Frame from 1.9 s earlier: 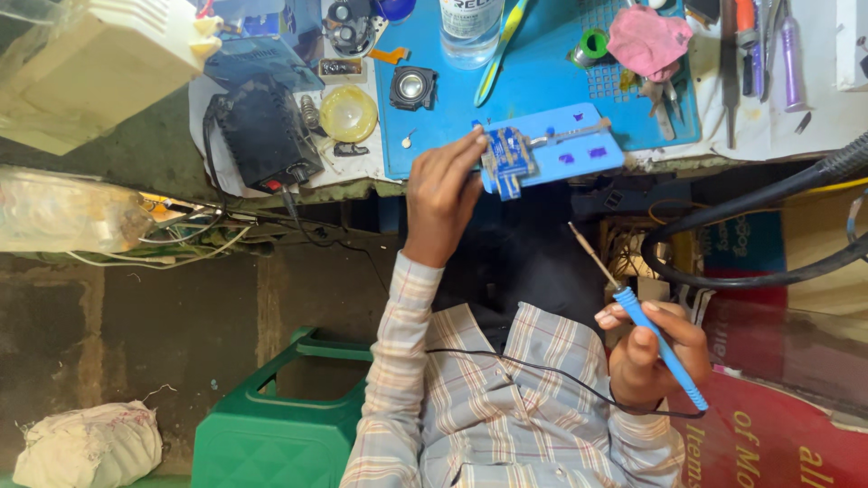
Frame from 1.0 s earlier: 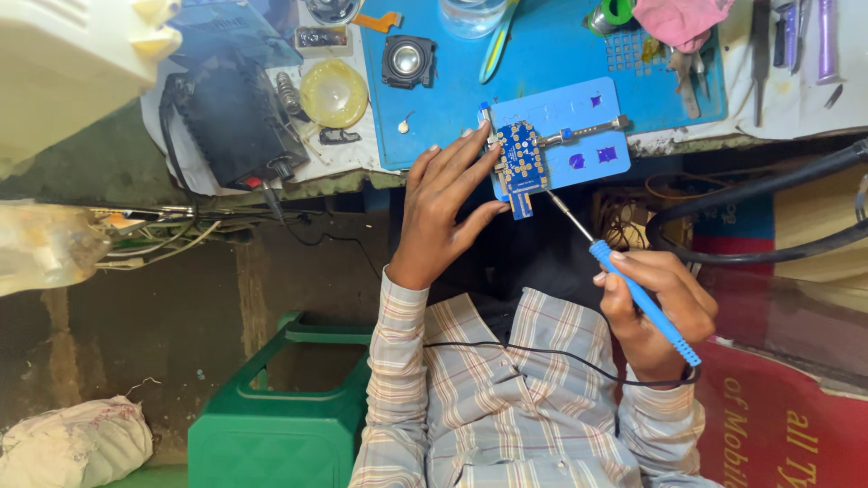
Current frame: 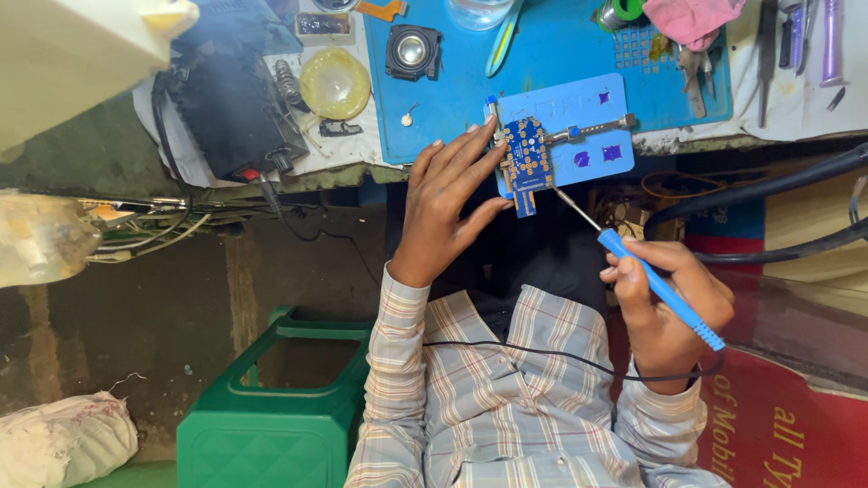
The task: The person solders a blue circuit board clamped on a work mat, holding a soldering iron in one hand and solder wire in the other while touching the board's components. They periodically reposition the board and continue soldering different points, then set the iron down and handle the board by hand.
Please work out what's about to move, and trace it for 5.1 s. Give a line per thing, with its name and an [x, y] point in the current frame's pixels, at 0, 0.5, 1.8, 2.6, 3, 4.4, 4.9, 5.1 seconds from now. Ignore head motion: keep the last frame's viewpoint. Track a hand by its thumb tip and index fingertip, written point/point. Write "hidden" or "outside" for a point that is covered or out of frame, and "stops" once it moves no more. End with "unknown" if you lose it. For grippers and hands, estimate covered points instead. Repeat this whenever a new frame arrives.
blue soldering iron: [629, 259] [633, 253] [633, 253] [638, 254] [656, 255] [666, 190] [643, 228] [629, 235]
blue clamp holder with circuit board: [562, 136] [563, 135] [562, 133] [562, 132] [566, 114] [570, 103] stops
tiny round component with wires: [407, 119] [407, 119] [407, 119] [407, 119] [407, 119] [407, 119] [448, 161] [466, 179]
left hand: [509, 204]/[501, 140] [510, 203]/[506, 140] [514, 199]/[508, 134] [509, 195]/[498, 137] [509, 161]/[495, 141] [480, 161]/[468, 142] [416, 116]/[403, 105] [419, 115]/[409, 108]
right hand: [627, 257]/[630, 242] [634, 241]/[632, 238] [631, 245]/[632, 234] [639, 247]/[643, 237] [664, 266]/[665, 244] [635, 209]/[658, 187] [616, 256]/[637, 233] [607, 261]/[626, 237]

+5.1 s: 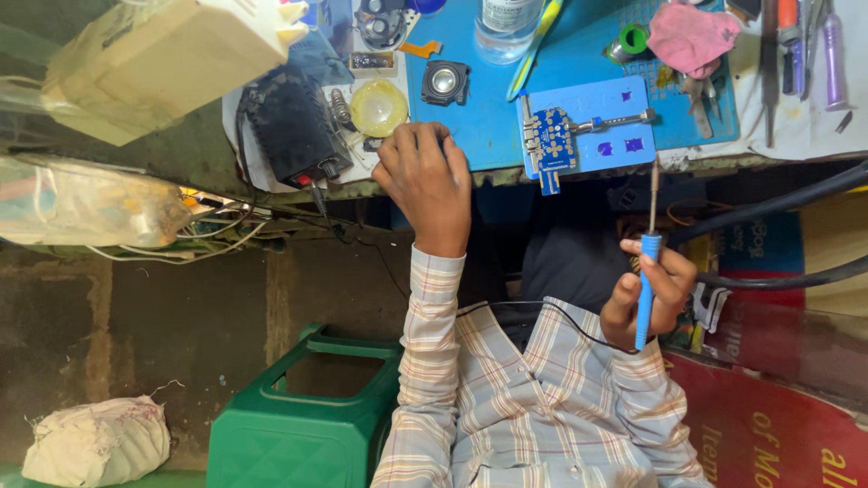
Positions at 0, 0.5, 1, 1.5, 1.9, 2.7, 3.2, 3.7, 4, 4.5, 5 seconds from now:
blue soldering iron: [650, 253] [633, 257] [633, 235] [635, 245] [621, 250] [631, 249] [622, 264] [613, 296] [521, 255] [420, 173] [392, 170]
tiny round component with wires: [488, 187] [532, 234] [567, 269] [572, 272] [567, 279] [577, 281] [546, 267] [442, 144] stops
left hand: [450, 140]/[441, 134] [527, 241]/[521, 229] [565, 275]/[557, 268] [568, 282]/[568, 267] [562, 286]/[562, 282] [564, 282]/[566, 283] [538, 264]/[542, 263] [451, 155]/[433, 139] [471, 277]/[465, 263] [361, 292]/[367, 284] [364, 292]/[370, 285]
right hand: [628, 279]/[647, 256] [601, 302]/[606, 282] [580, 273]/[618, 254] [587, 274]/[616, 265] [577, 288]/[605, 272] [575, 291]/[602, 274] [588, 306]/[603, 280] [616, 328]/[632, 306] [524, 285]/[546, 269] [418, 197]/[424, 180] [407, 204]/[391, 184]

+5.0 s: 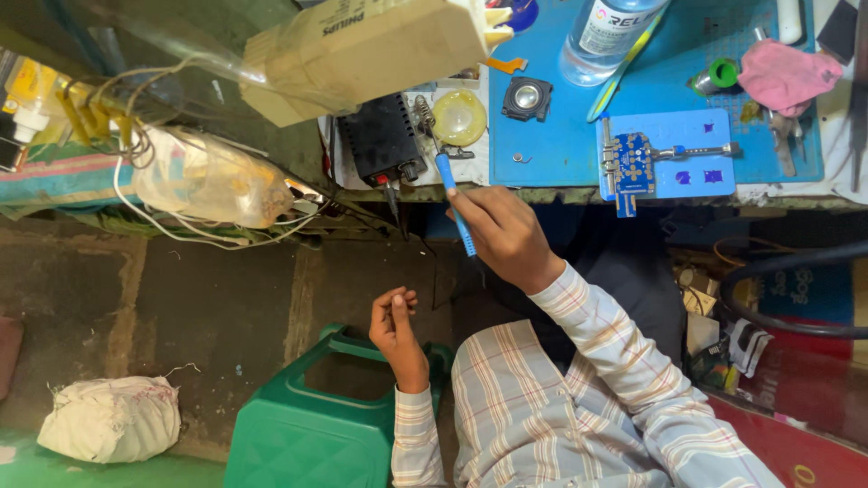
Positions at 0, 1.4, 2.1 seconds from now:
blue soldering iron: [448, 179] [423, 190] [423, 190]
left hand: [398, 297]/[403, 290] [582, 213]/[571, 152] [585, 209]/[571, 150]
right hand: [460, 213]/[451, 192] [644, 155]/[662, 153] [665, 152]/[670, 151]

